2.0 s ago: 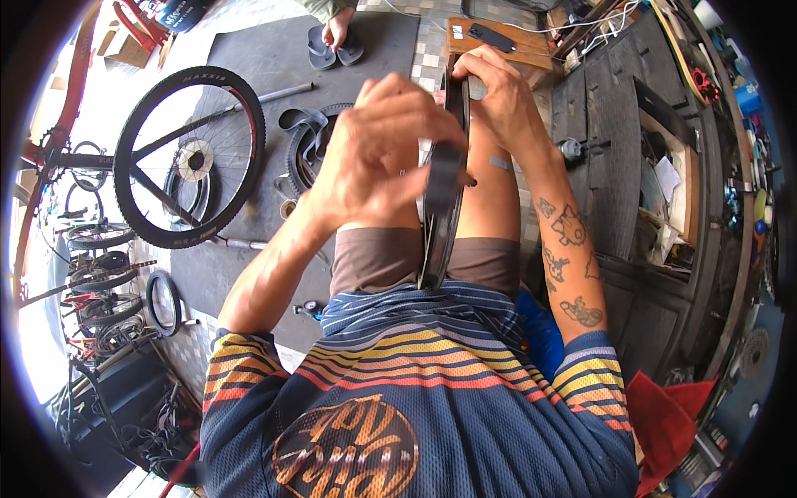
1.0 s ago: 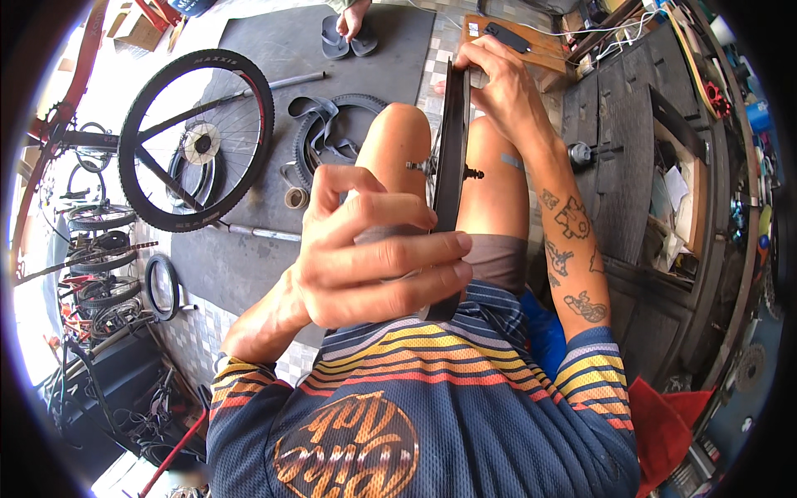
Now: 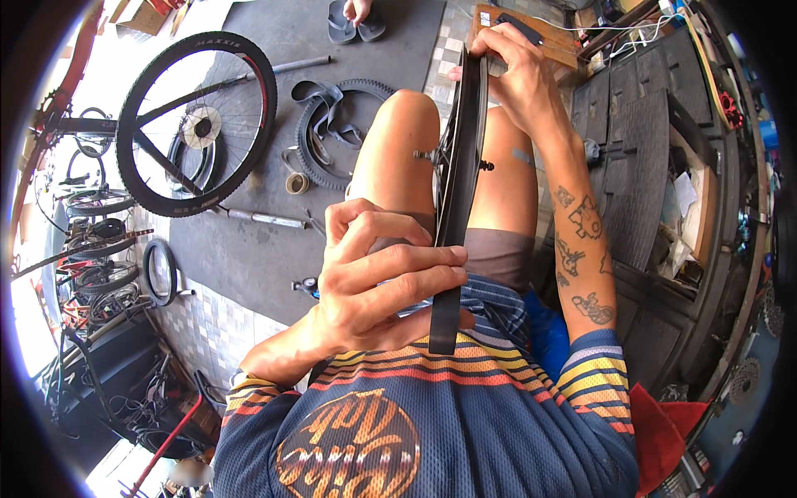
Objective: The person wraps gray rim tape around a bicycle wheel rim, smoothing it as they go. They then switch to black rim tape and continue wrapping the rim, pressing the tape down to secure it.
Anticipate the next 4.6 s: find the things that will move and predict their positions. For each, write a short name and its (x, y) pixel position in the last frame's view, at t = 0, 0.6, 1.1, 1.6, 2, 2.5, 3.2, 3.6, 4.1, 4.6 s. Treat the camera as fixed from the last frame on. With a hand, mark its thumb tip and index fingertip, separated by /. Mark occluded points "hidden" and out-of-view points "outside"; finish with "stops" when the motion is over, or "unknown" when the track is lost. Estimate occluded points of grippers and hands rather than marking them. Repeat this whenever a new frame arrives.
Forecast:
black rim tape roll: (445, 322) (444, 312) (444, 304) (444, 301) (444, 299) (451, 284) (489, 87) (492, 82) (481, 196) (473, 237)
left hand: (463, 322)/(461, 270) (458, 313)/(460, 262) (460, 307)/(460, 259) (460, 303)/(458, 258) (460, 298)/(458, 256) (460, 278)/(465, 246) (482, 78)/(481, 73) (481, 71)/(494, 41) (462, 180)/(521, 154) (467, 228)/(494, 190)
right hand: (451, 70)/(479, 53) (457, 71)/(473, 45) (473, 59)/(484, 51) (479, 60)/(486, 52) (464, 81)/(483, 35) (441, 227)/(458, 183) (490, 106)/(498, 57) (477, 83)/(484, 63) (489, 82)/(489, 60) (485, 80)/(481, 58)

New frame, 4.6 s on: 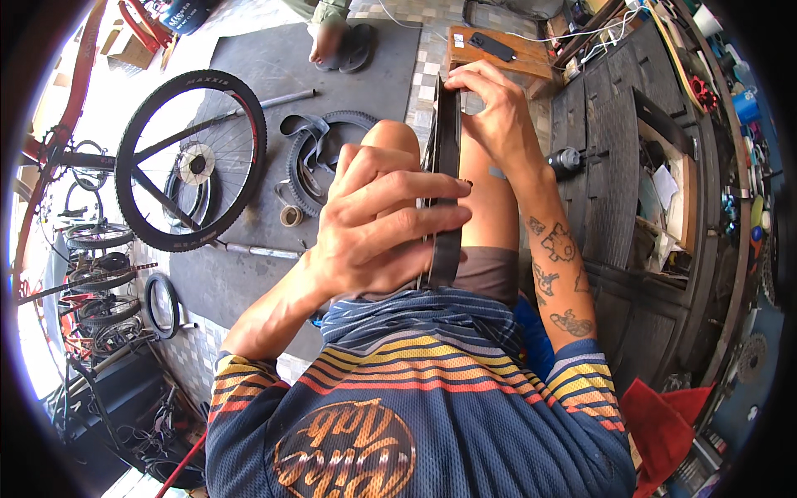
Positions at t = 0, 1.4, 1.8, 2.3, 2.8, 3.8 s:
black rim tape roll: (446, 255) (431, 339) (432, 331) (434, 321) (433, 314) (439, 309)
left hand: (441, 247)/(460, 211) (441, 329)/(439, 294) (439, 324)/(437, 290) (437, 313)/(435, 281) (441, 310)/(437, 278) (437, 303)/(438, 273)
right hand: (455, 106)/(448, 85) (454, 100)/(446, 78) (456, 98)/(448, 79) (448, 97)/(452, 79) (444, 99)/(445, 70) (459, 90)/(455, 75)

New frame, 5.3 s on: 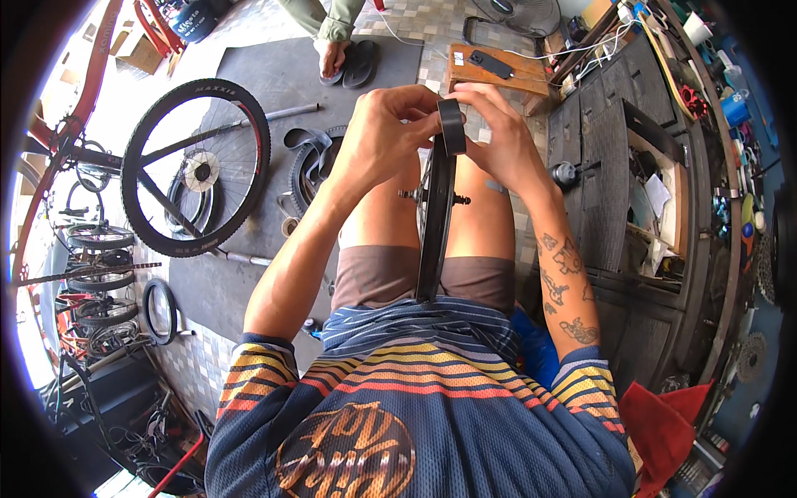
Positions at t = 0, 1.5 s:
black rim tape roll: (452, 127) (463, 229)
left hand: (451, 115)/(445, 114) (439, 235)/(465, 216)

